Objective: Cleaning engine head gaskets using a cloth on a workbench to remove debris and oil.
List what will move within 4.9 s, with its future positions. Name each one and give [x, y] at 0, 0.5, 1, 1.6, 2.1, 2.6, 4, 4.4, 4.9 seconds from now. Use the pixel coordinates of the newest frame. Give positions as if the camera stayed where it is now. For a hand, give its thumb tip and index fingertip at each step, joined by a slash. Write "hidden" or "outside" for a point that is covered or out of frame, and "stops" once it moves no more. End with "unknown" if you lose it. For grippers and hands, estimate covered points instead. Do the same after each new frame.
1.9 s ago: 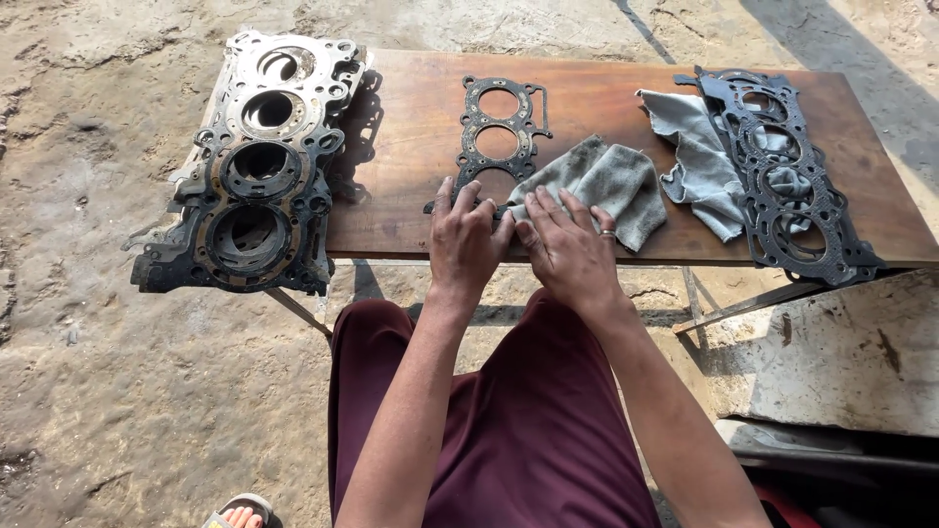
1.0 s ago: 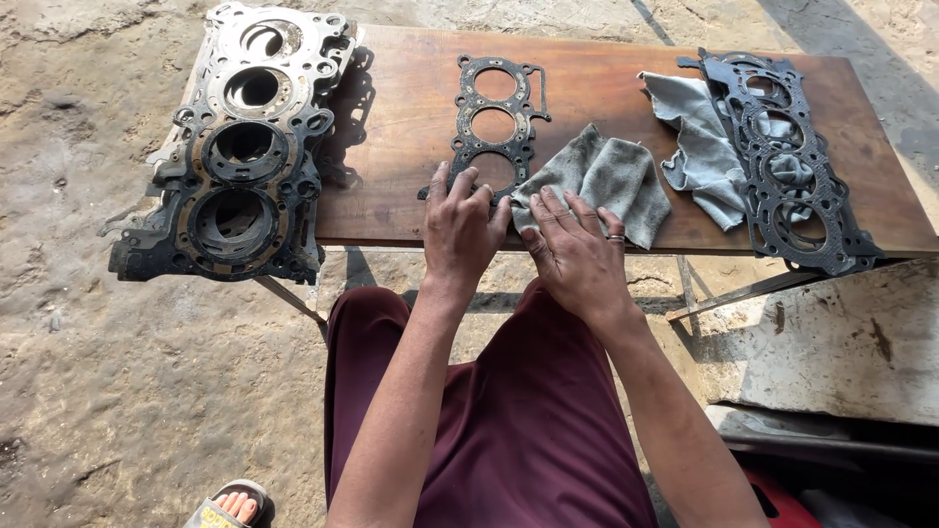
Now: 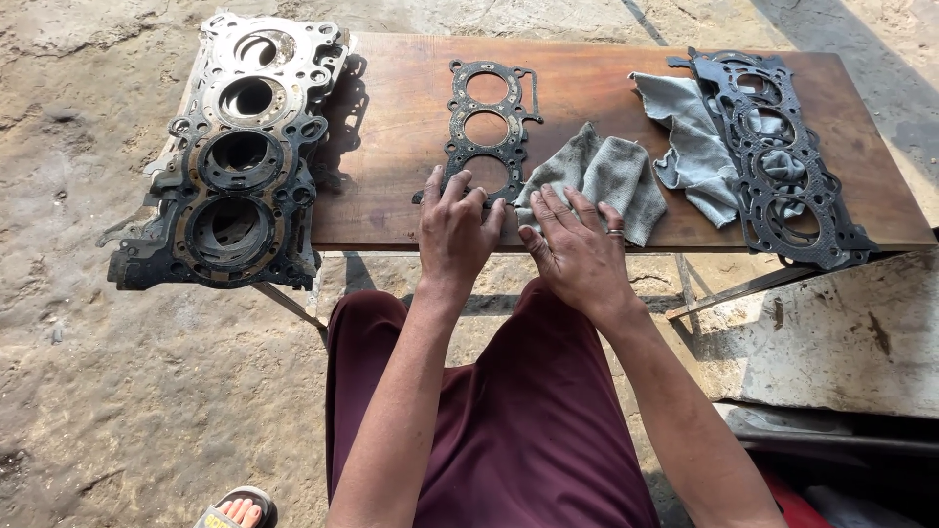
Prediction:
stained grey cloth: [599, 176] [601, 178] [599, 175] [595, 175] [593, 179] [590, 175] [587, 170] [575, 172] [584, 168]
left hand: [500, 204]/[487, 195] [500, 203]/[486, 195] [500, 203]/[485, 195] [499, 204]/[485, 197] [500, 204]/[485, 198] [497, 208]/[484, 198] [465, 200]/[449, 185] stops
right hand: [519, 231]/[534, 195] [526, 242]/[540, 202] [509, 216]/[526, 181] [501, 217]/[517, 184] [499, 226]/[514, 193] [496, 209]/[510, 181] [499, 203]/[511, 176] [479, 219]/[495, 188] [512, 218]/[522, 185]

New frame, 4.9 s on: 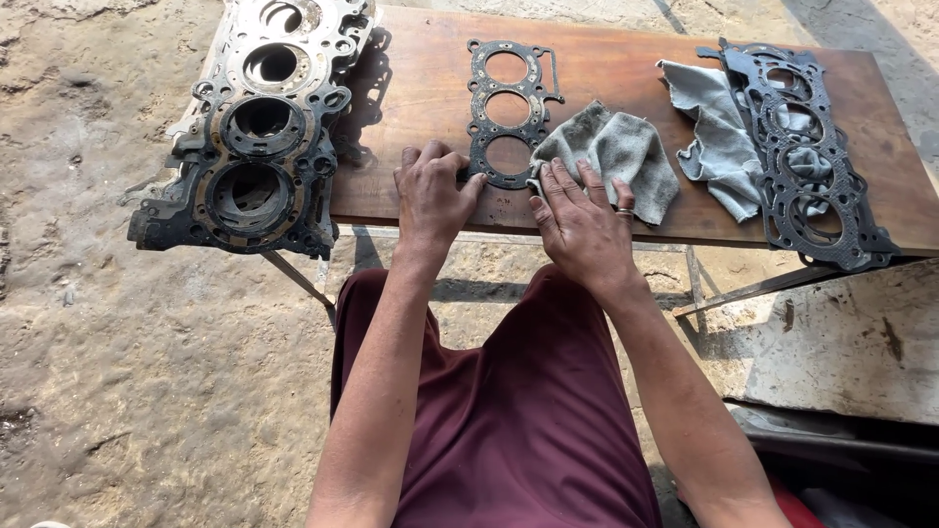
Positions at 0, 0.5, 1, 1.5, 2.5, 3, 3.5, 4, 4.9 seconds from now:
stained grey cloth: [609, 154] [594, 156] [610, 155] [584, 155] [582, 154] [602, 157] [588, 154] [596, 157] [583, 154]
left hand: [483, 181]/[469, 167] [483, 181]/[469, 167] [483, 181]/[469, 166] [483, 181]/[469, 166] [483, 181]/[469, 166] [482, 183]/[468, 146] stops
right hand: [533, 201]/[544, 169] [490, 205]/[505, 171] [534, 201]/[543, 166] [478, 209]/[493, 171] [477, 206]/[493, 171] [530, 203]/[538, 169] [484, 206]/[500, 170] [521, 209]/[531, 173] [483, 205]/[500, 175]

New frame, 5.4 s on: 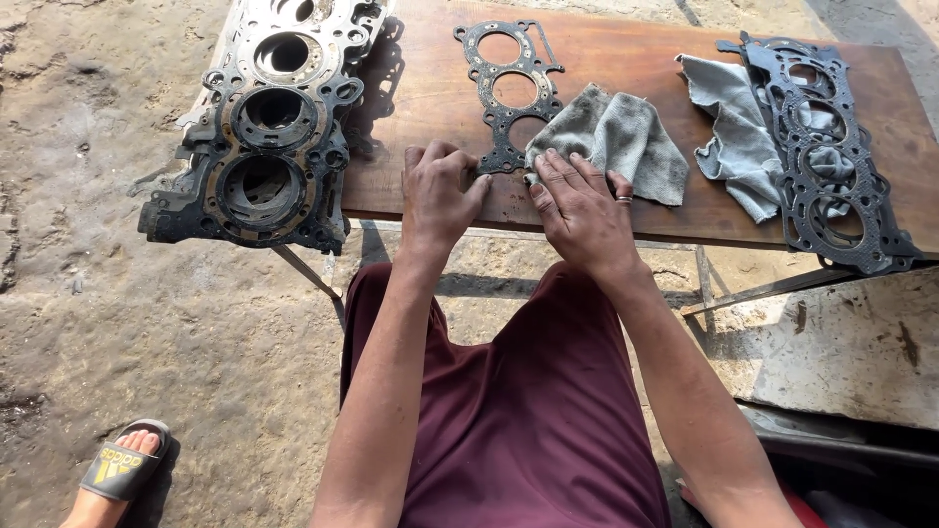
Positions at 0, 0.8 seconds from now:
left hand: [487, 181]/[477, 168] [509, 215]/[479, 176]
right hand: [532, 188]/[538, 161] [494, 187]/[508, 157]

